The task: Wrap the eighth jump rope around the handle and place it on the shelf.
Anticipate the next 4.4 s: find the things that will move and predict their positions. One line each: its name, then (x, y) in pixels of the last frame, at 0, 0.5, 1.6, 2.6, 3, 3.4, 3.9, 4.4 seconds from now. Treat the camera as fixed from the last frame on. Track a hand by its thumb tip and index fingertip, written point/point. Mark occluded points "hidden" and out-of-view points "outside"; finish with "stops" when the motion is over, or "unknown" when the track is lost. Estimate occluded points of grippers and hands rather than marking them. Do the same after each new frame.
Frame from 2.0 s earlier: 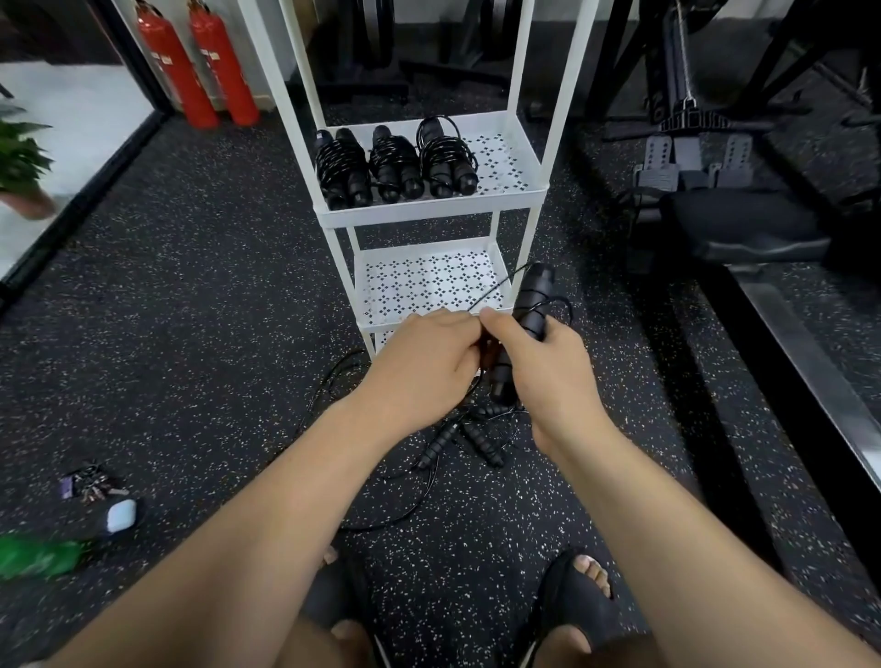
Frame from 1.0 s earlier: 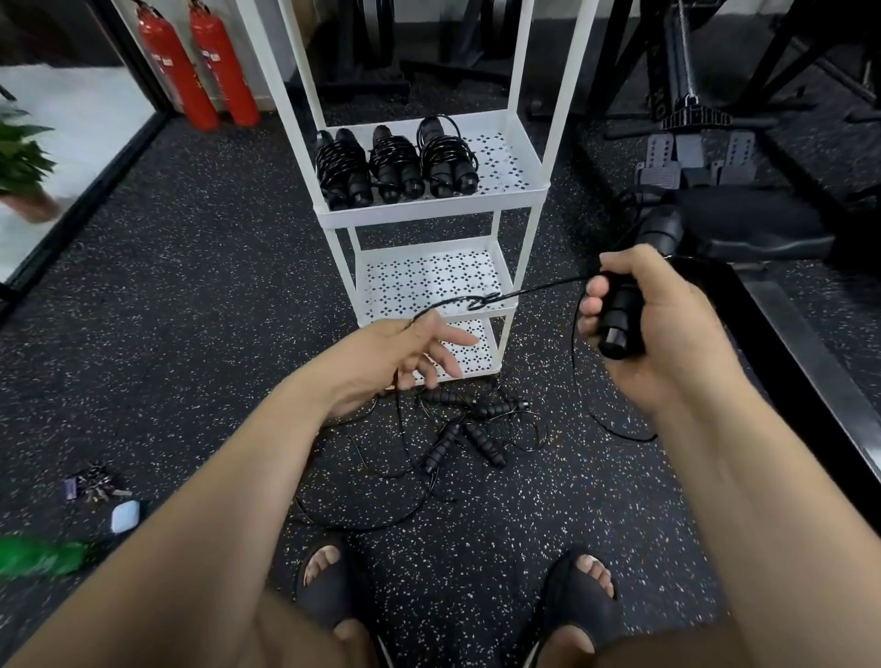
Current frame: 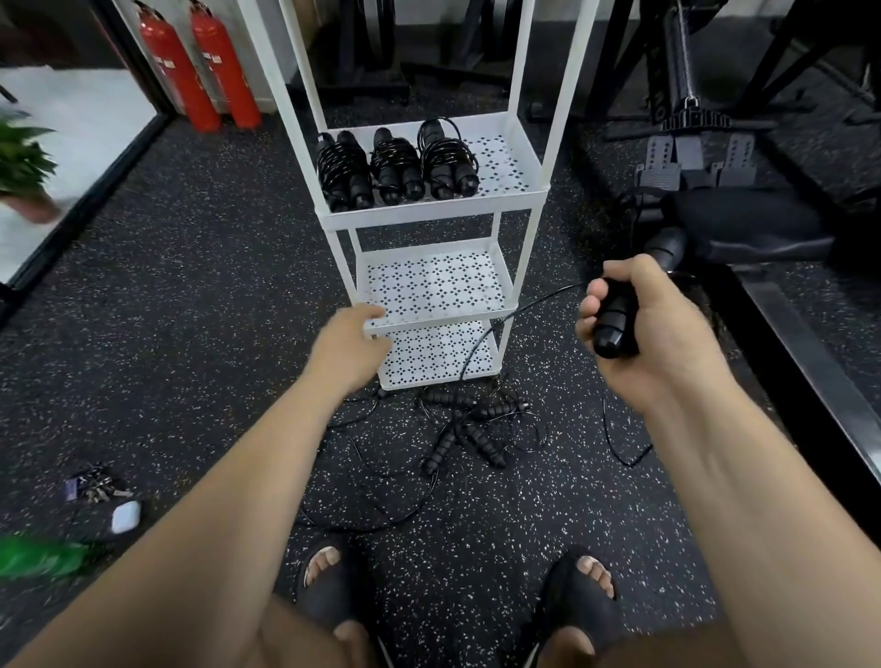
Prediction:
black jump rope with foam handles: (633, 295) (640, 289) (531, 328) (598, 283) (656, 277) (569, 313) (537, 315) (634, 280)
left hand: (389, 336)/(388, 311) (501, 396)/(500, 409) (481, 266)/(499, 290) (509, 396)/(522, 389) (467, 396)/(465, 406) (469, 326)/(484, 336) (486, 341)/(488, 329) (427, 424)/(433, 419)
right hand: (598, 270)/(608, 277) (608, 263)/(617, 271) (478, 343)/(492, 332) (555, 273)/(566, 280) (618, 250)/(631, 262) (516, 299)/(533, 300) (496, 313)/(505, 318) (593, 259)/(607, 266)

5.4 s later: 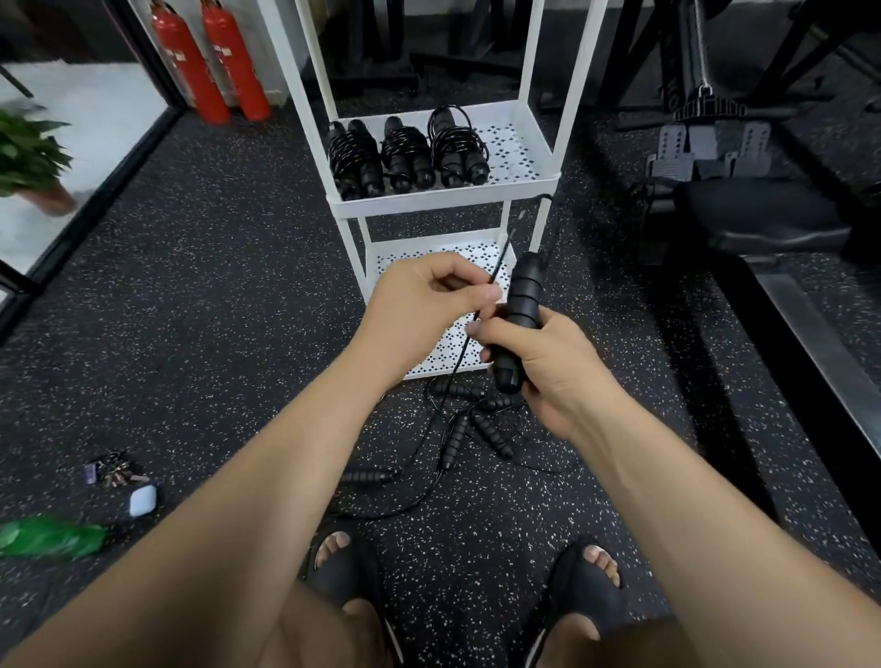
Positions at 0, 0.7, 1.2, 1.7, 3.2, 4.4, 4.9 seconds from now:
black jump rope with foam handles: (519, 317) (529, 298) (595, 260) (616, 247) (500, 309) (579, 247) (563, 280)
left hand: (494, 298)/(486, 290) (441, 323)/(454, 320) (461, 438)/(467, 429) (482, 397)/(479, 404) (469, 243)/(473, 251) (471, 437)/(467, 419) (490, 378)/(472, 372)
right hand: (466, 328)/(483, 316) (492, 300)/(496, 305) (551, 246)/(556, 252) (571, 229)/(579, 237) (462, 320)/(464, 313) (532, 234)/(542, 236) (517, 251)/(535, 263)

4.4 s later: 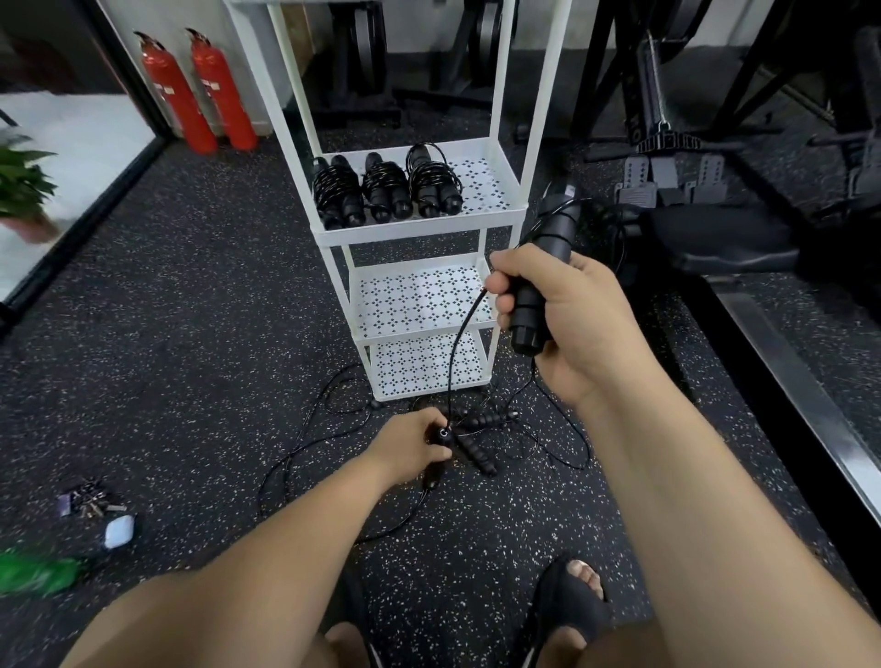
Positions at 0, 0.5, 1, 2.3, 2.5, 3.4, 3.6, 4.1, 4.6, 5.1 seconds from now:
black jump rope with foam handles: (542, 273) (527, 302) (454, 354) (457, 330) (441, 345) (439, 317) (450, 266) (500, 260) (477, 334) (446, 361)
left hand: (451, 453)/(446, 436) (465, 395)/(449, 389) (423, 289)/(425, 300) (414, 265)/(405, 263) (395, 248)/(418, 290) (388, 267)/(381, 311) (438, 315)/(445, 305) (467, 297)/(470, 341) (461, 330)/(428, 347) (446, 312)/(430, 322)
right hand: (494, 263)/(503, 265) (483, 277)/(500, 288) (476, 309)/(460, 338) (438, 376)/(444, 329) (450, 397)/(434, 351) (457, 377)/(432, 333) (431, 331)/(433, 286) (475, 303)/(489, 270) (499, 389)/(482, 351) (478, 421)/(451, 382)

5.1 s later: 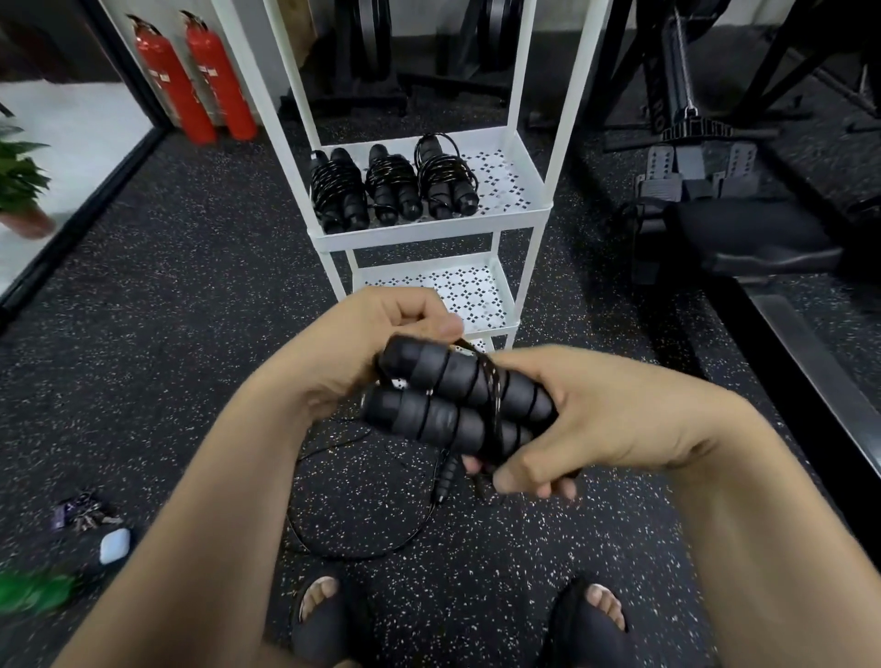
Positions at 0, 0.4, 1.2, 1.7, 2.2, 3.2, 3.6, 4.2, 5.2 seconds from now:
black jump rope with foam handles: (465, 404) (531, 285) (466, 430) (499, 300) (510, 345) (500, 279) (525, 317) (484, 430) (515, 308)
left hand: (465, 342)/(446, 355) (483, 322)/(483, 361) (467, 345)/(445, 349) (462, 319)/(460, 353) (489, 358)/(466, 374) (466, 323)/(477, 348) (492, 346)/(477, 367) (481, 377)/(449, 363) (506, 397)/(501, 416)
right hand: (505, 481)/(472, 431) (502, 337)/(548, 288) (509, 496)/(478, 419) (487, 359)/(509, 314) (509, 403)/(518, 353) (487, 347)/(503, 303) (522, 376)/(536, 333) (534, 489)/(501, 442) (510, 371)/(532, 311)

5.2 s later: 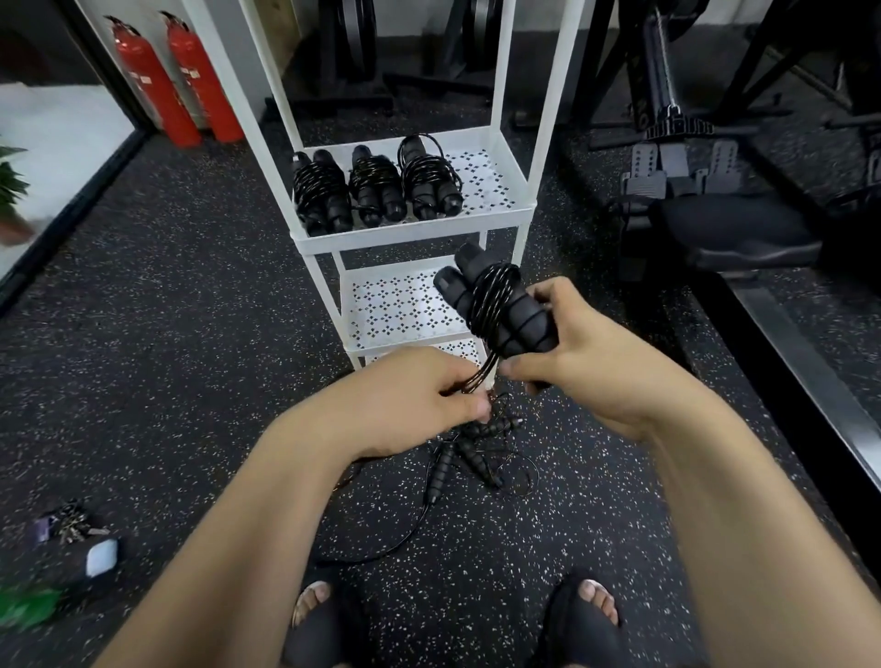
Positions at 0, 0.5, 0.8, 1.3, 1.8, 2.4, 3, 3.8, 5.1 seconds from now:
black jump rope with foam handles: (498, 309) (482, 410) (452, 413) (456, 407) (468, 398) (460, 402) (463, 411) (492, 382) (466, 340)
left hand: (490, 397)/(486, 417) (483, 404)/(464, 408) (468, 379)/(458, 369) (408, 286)/(406, 280) (403, 282)/(369, 250) (461, 327)/(454, 337) (403, 311)/(388, 341) (296, 333)/(289, 338) (428, 356)/(446, 367)
right hand: (494, 371)/(516, 310) (514, 450)/(493, 396) (458, 474)/(469, 398) (445, 423)/(469, 394) (465, 410)/(487, 382) (455, 417)/(477, 386) (458, 432)/(474, 397) (507, 394)/(516, 365) (508, 432)/(490, 348)

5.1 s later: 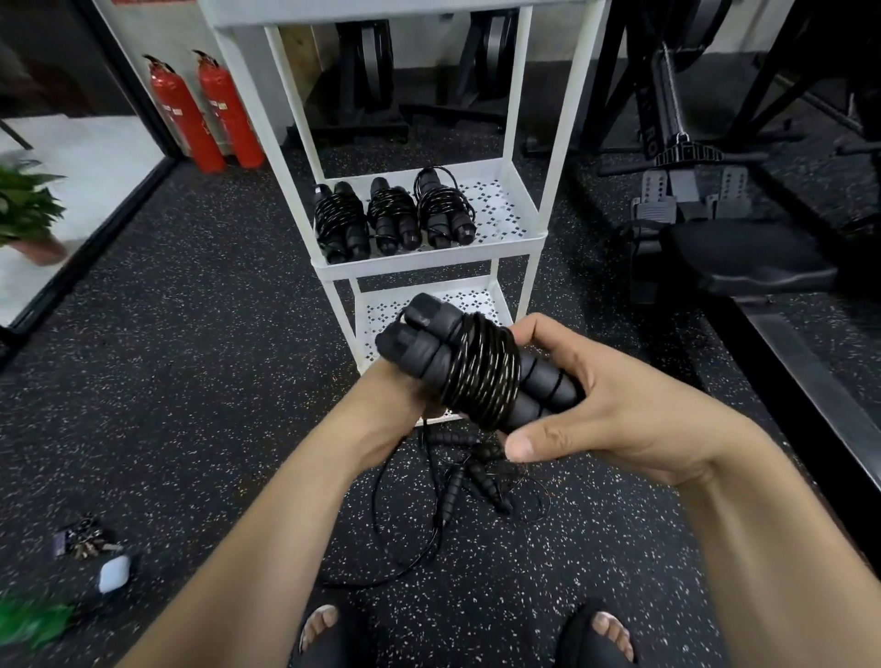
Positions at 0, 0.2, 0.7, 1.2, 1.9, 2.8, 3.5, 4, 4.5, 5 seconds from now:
black jump rope with foam handles: (479, 368) (502, 331) (514, 368) (450, 452) (494, 302) (484, 332) (490, 379) (541, 327) (533, 324) (536, 321)
left hand: (442, 382)/(459, 392) (478, 378)/(490, 388) (504, 415)/(495, 433) (495, 415)/(479, 409) (473, 344)/(490, 355) (473, 346)/(471, 346) (462, 346)/(495, 330) (480, 357)/(495, 339) (477, 353)/(486, 271) (482, 352)/(482, 248)
right hand: (521, 460)/(503, 377) (519, 410)/(526, 344) (518, 404)/(547, 367) (479, 499)/(480, 437) (520, 336)/(501, 301) (487, 361)/(514, 339) (463, 393)/(470, 353) (506, 363)/(537, 288) (542, 303)/(530, 285) (530, 293)/(521, 313)

